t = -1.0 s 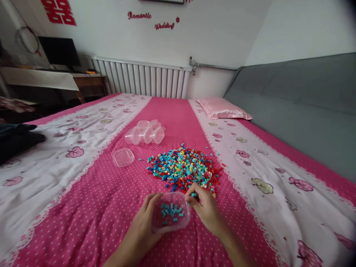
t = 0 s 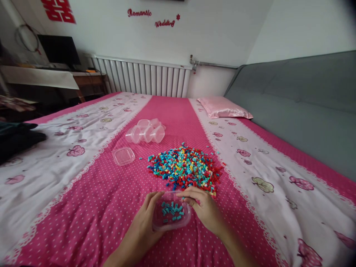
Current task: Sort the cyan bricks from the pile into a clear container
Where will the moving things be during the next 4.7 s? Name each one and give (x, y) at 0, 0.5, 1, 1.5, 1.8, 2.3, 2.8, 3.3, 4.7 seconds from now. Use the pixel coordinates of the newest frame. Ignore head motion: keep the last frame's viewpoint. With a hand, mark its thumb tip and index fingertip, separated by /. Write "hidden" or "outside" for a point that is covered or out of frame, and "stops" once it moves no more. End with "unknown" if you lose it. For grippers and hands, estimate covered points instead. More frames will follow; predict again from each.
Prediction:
bunch of small cyan bricks: (182, 200) (183, 196) (182, 198) (181, 200) (175, 195) hidden hidden hidden hidden
bunch of small cyan bricks: hidden hidden hidden hidden hidden hidden hidden (202, 185) (210, 181)
right hand: (183, 197)/(175, 195) (183, 195)/(179, 194) (188, 197)/(185, 202) (182, 198)/(178, 200) (183, 197)/(176, 198) (213, 179)/(208, 178) (208, 182)/(203, 178) (206, 183)/(202, 183) (206, 179)/(207, 185)

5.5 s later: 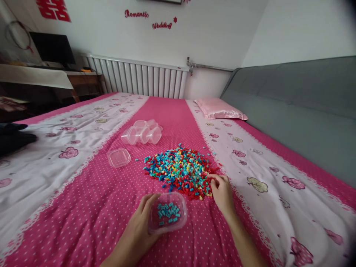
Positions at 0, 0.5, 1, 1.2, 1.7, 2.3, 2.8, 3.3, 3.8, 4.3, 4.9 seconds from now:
bunch of small cyan bricks: (212, 181) (212, 183) (209, 188) (209, 188) (211, 185) (180, 206) (179, 203) (191, 194) (189, 190) (178, 207) hidden
right hand: (214, 179)/(208, 176) (210, 184)/(207, 184) (211, 190)/(206, 188) (211, 190)/(206, 188) (210, 188)/(209, 187) (182, 201)/(178, 204) (183, 200)/(175, 205) (193, 193)/(185, 197) (189, 191)/(184, 190) (179, 202)/(176, 206) (188, 194)/(180, 193)

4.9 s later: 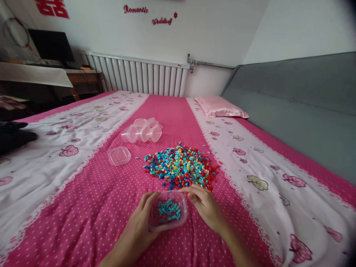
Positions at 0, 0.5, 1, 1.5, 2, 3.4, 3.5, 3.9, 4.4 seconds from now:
bunch of small cyan bricks: hidden hidden (209, 186) (205, 183) (211, 181) (205, 182) (205, 182) (212, 178) (214, 179)
right hand: (187, 191)/(179, 191) (210, 189)/(204, 185) (209, 189)/(207, 188) (205, 184)/(207, 184) (213, 179)/(207, 180) (203, 180)/(203, 183) (204, 181)/(203, 183) (208, 175)/(206, 177) (213, 174)/(213, 174)

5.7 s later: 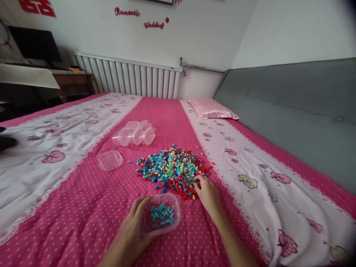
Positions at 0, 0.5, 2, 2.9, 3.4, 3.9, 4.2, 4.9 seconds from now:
bunch of small cyan bricks: (197, 182) (197, 182) (191, 184) (185, 188) (182, 195) (182, 194) (183, 191) (182, 194)
right hand: (196, 183)/(194, 180) (196, 184)/(194, 182) (185, 183)/(183, 185) (183, 188)/(180, 190) (180, 188)/(180, 200) (170, 208)/(166, 207) (182, 192)/(173, 191) (177, 195)/(182, 195)

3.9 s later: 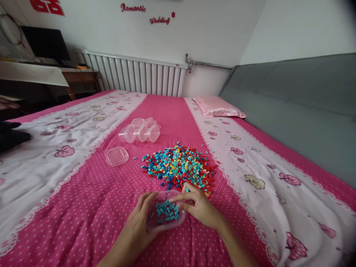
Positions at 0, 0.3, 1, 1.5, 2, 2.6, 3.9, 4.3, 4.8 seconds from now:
right hand: (175, 204)/(170, 203) (187, 189)/(177, 187) (182, 191)/(187, 192) (178, 201)/(171, 195) (199, 179)/(198, 184) (204, 181)/(199, 175) (204, 180)/(200, 178) (203, 179)/(199, 177) (203, 178)/(200, 179)

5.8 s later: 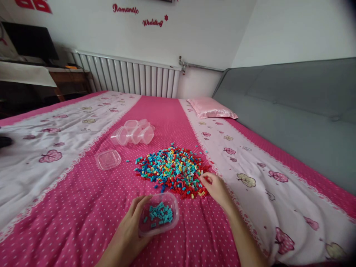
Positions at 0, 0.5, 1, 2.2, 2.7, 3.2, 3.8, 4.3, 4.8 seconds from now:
bunch of small cyan bricks: (202, 178) (204, 183) (204, 179) (204, 183) (202, 184) (203, 181) (203, 177) (168, 207) (173, 195)
right hand: (203, 178)/(203, 180) (206, 183)/(200, 183) (202, 179)/(205, 179) (202, 180)/(200, 184) (200, 183)/(199, 184) (203, 182)/(201, 181) (197, 175)/(200, 181) (165, 209)/(163, 208) (177, 197)/(170, 201)

